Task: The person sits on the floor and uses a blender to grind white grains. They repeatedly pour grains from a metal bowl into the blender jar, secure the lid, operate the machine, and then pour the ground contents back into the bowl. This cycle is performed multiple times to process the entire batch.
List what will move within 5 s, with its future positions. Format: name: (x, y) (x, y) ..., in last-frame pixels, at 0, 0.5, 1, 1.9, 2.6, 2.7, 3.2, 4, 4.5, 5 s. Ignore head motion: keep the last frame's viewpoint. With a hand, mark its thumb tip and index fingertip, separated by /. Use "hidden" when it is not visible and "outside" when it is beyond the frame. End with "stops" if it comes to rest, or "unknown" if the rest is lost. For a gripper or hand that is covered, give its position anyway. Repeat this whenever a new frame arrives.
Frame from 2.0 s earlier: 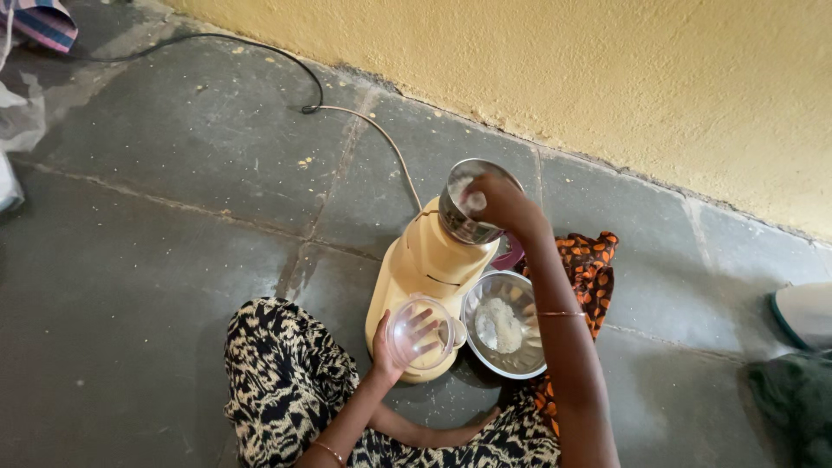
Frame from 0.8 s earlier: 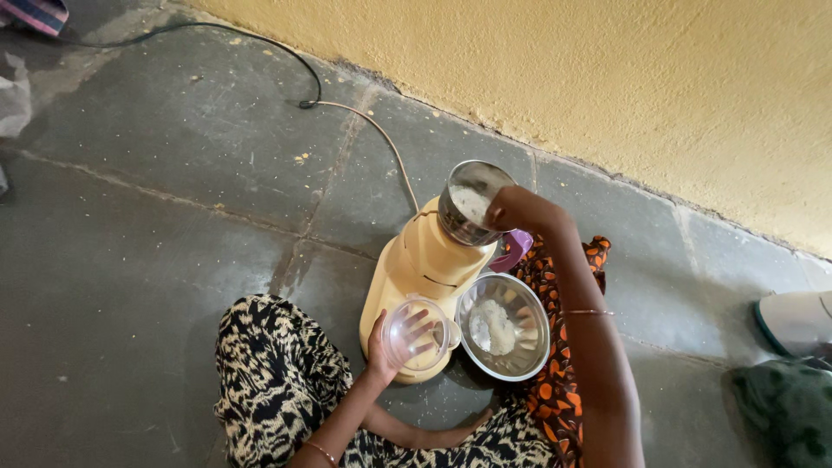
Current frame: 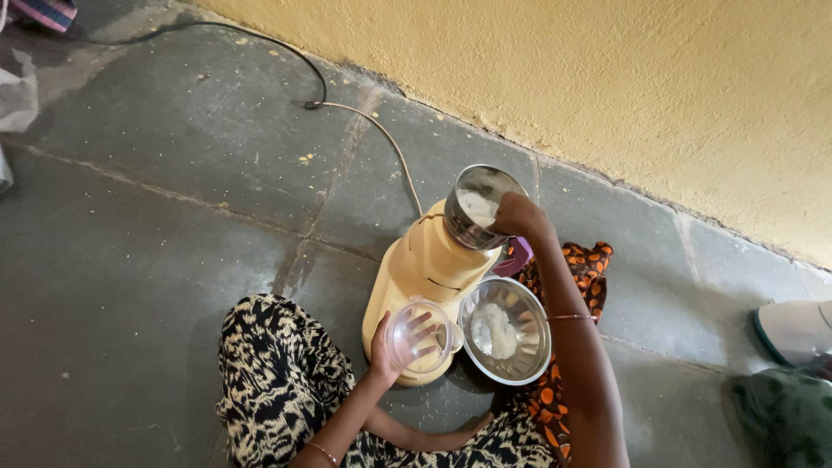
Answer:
right hand: (491, 231)/(504, 227) (485, 220)/(490, 208) (480, 208)/(476, 201) (485, 333)/(484, 327) (478, 318)/(476, 316) (486, 316)/(487, 314) (493, 329)/(517, 318) (466, 345)/(479, 361) (496, 323)/(488, 327) (524, 325)/(519, 314)

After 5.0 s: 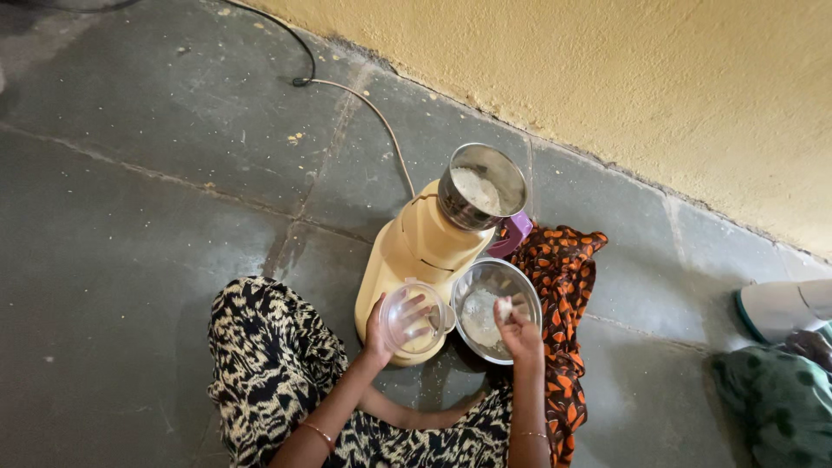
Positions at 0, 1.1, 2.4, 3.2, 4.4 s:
right hand: (516, 305)/(511, 294) (565, 143)/(540, 129) (511, 256)/(509, 260) (465, 327)/(475, 306) (497, 312)/(488, 311)

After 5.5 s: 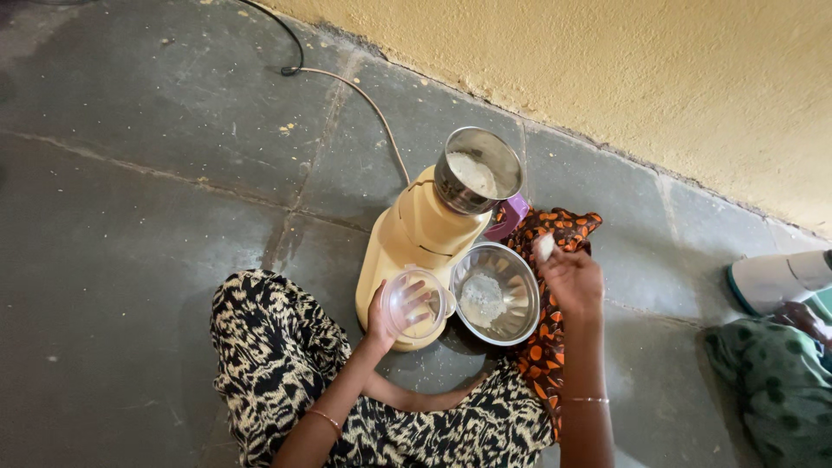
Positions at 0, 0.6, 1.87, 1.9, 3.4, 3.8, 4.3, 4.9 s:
clear plastic jar lid: (413, 304) (416, 305) (413, 308) (413, 306) (411, 302) (413, 302) (381, 285) (330, 279)
steel bowl: (495, 294) (495, 294) (495, 294) (495, 294) (495, 294) (495, 294) (491, 298) (516, 284)
left hand: (382, 281)/(409, 277) (384, 281)/(411, 276) (381, 284)/(407, 278) (381, 284)/(406, 279) (378, 280)/(406, 275) (374, 281)/(404, 273) (351, 281)/(376, 263) (303, 278)/(308, 276)
right hand: (567, 253)/(552, 240) (587, 139)/(572, 125) (467, 312)/(467, 308) (466, 315)/(467, 312) (469, 176)/(467, 182) (473, 221)/(480, 203) (500, 328)/(486, 361) (512, 319)/(516, 311)

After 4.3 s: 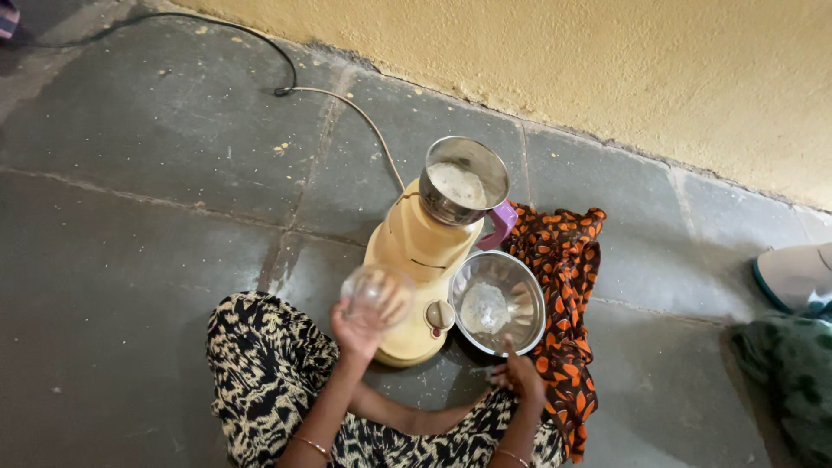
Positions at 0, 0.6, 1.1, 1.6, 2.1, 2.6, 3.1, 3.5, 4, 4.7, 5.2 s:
clear plastic jar lid: (377, 298) (332, 292) (335, 291) (337, 289) (339, 284) (330, 256) (461, 157) (461, 170) stops
steel bowl: (497, 303) (520, 288) (646, 159) (548, 87) (518, 112) (528, 307) (505, 307) (498, 305) stops
left hand: (346, 296)/(371, 275) (303, 294)/(310, 290) (326, 290)/(328, 287) (325, 288)/(328, 285) (333, 290)/(327, 284) (319, 262)/(305, 248) (489, 158)/(512, 149) (505, 230)/(505, 170) (554, 134)/(508, 113) (508, 146)/(486, 145) (513, 143)/(481, 150)
right hand: (507, 334)/(495, 368) (518, 325)/(523, 316) (610, 228)/(637, 231) (546, 178)/(585, 167) (533, 183)/(577, 159) (536, 351)/(566, 341) (510, 345)/(524, 336) (501, 342)/(508, 334) (480, 344)/(474, 351) (445, 292)/(433, 321) (450, 296)/(436, 324)

